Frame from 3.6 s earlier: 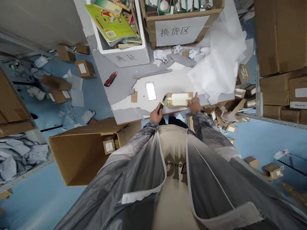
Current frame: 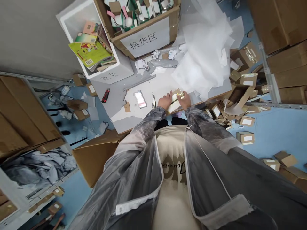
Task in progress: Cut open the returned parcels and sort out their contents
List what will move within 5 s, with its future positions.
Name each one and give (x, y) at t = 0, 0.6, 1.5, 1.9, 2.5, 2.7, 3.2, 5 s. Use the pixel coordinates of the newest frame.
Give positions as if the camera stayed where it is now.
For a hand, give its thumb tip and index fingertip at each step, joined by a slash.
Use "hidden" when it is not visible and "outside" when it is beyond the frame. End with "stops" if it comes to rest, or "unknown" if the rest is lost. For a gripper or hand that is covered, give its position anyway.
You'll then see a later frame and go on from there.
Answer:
white foam wrapping sheet: hidden (172, 103) (172, 103) (172, 103) (172, 103) (175, 108) (159, 86) (190, 75)
left hand: (170, 102)/(172, 91) (167, 95)/(166, 96) (170, 96)/(169, 93) (172, 100)/(175, 100) (179, 113)/(175, 115) (178, 115)/(173, 116) (161, 91)/(160, 84) (174, 116)/(173, 107)
right hand: (177, 96)/(182, 92) (177, 99)/(181, 94) (175, 110)/(175, 114) (178, 103)/(178, 103) (182, 100)/(185, 101) (183, 100)/(184, 103) (188, 87)/(184, 86) unknown

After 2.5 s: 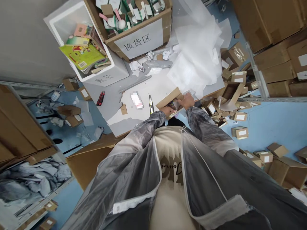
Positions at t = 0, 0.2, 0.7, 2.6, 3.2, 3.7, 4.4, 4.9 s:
small taped cardboard parcel: (171, 103) (170, 104) (170, 104) (172, 107) (173, 103) (171, 101) (169, 95) (164, 103)
white foam wrapping sheet: (174, 105) (173, 106) (157, 84) (185, 74) hidden hidden hidden hidden
small pink book: hidden hidden hidden hidden hidden hidden (178, 88) (169, 94)
left hand: (176, 112)/(173, 114) (176, 114)/(171, 115) (158, 89)/(156, 84) (172, 115)/(170, 107) (167, 112)/(169, 96) (167, 111)/(167, 95) (170, 104)/(163, 90) (155, 100)/(159, 95)
right hand: (178, 99)/(181, 100) (180, 99)/(181, 102) (183, 86)/(180, 85) unknown

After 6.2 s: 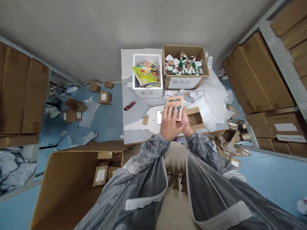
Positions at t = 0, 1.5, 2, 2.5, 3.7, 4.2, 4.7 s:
small taped cardboard parcel: (194, 119) (236, 113) (277, 139) hidden hidden hidden hidden
small pink book: (174, 107) (156, 73) stops
cardboard parcel with two white labels: hidden hidden hidden hidden (114, 148) (105, 170) (137, 132)
left hand: (188, 122)/(179, 107) (236, 101)/(230, 97) (252, 110)/(244, 105) (187, 124)/(186, 126) (109, 146)/(107, 150) (106, 177)/(104, 179) (143, 157)/(142, 154)
right hand: (177, 104)/(162, 103) (266, 126)/(261, 119) unknown

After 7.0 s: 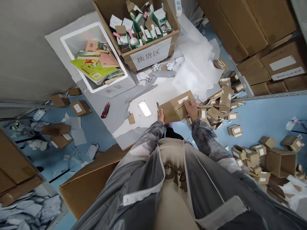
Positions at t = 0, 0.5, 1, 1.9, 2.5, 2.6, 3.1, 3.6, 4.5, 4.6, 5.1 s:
yellow and black utility knife: (158, 107) (159, 109) hidden hidden (148, 111) (155, 111) (158, 118) (160, 118) (159, 125) (165, 110) (173, 103)
cardboard parcel with two white labels: (177, 107) (176, 107) (174, 107) (172, 106) (175, 106) (175, 106) (174, 106) (173, 107) (166, 106) (166, 106) (166, 110)
left hand: (161, 106)/(166, 109) (161, 112)/(158, 111) unknown
right hand: (183, 99)/(188, 97) (183, 101)/(188, 99) (186, 107)/(185, 105) (184, 106)/(184, 104) (187, 103)/(185, 103) unknown

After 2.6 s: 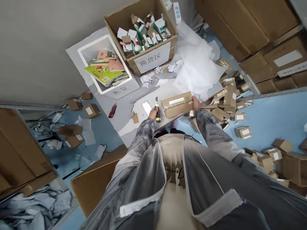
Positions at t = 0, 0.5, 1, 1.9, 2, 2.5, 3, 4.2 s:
yellow and black utility knife: (157, 110) (160, 117) (162, 117) (160, 123) (165, 108) (173, 102) (174, 108) (155, 121)
cardboard parcel with two white labels: (177, 105) (175, 106) (174, 106) (168, 106) (168, 106) (168, 110) (170, 110) (174, 110)
left hand: (159, 105)/(159, 108) (162, 117)/(162, 117) (165, 116)/(164, 116) (161, 124)/(161, 125) (165, 111)/(163, 115) (171, 101)/(169, 105) (172, 111)/(174, 107) (157, 123)/(155, 120)

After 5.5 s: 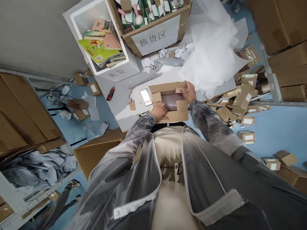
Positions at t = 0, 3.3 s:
left hand: (170, 120)/(166, 112) (166, 112)/(160, 102)
right hand: (179, 87)/(182, 84) (168, 94)/(171, 94)

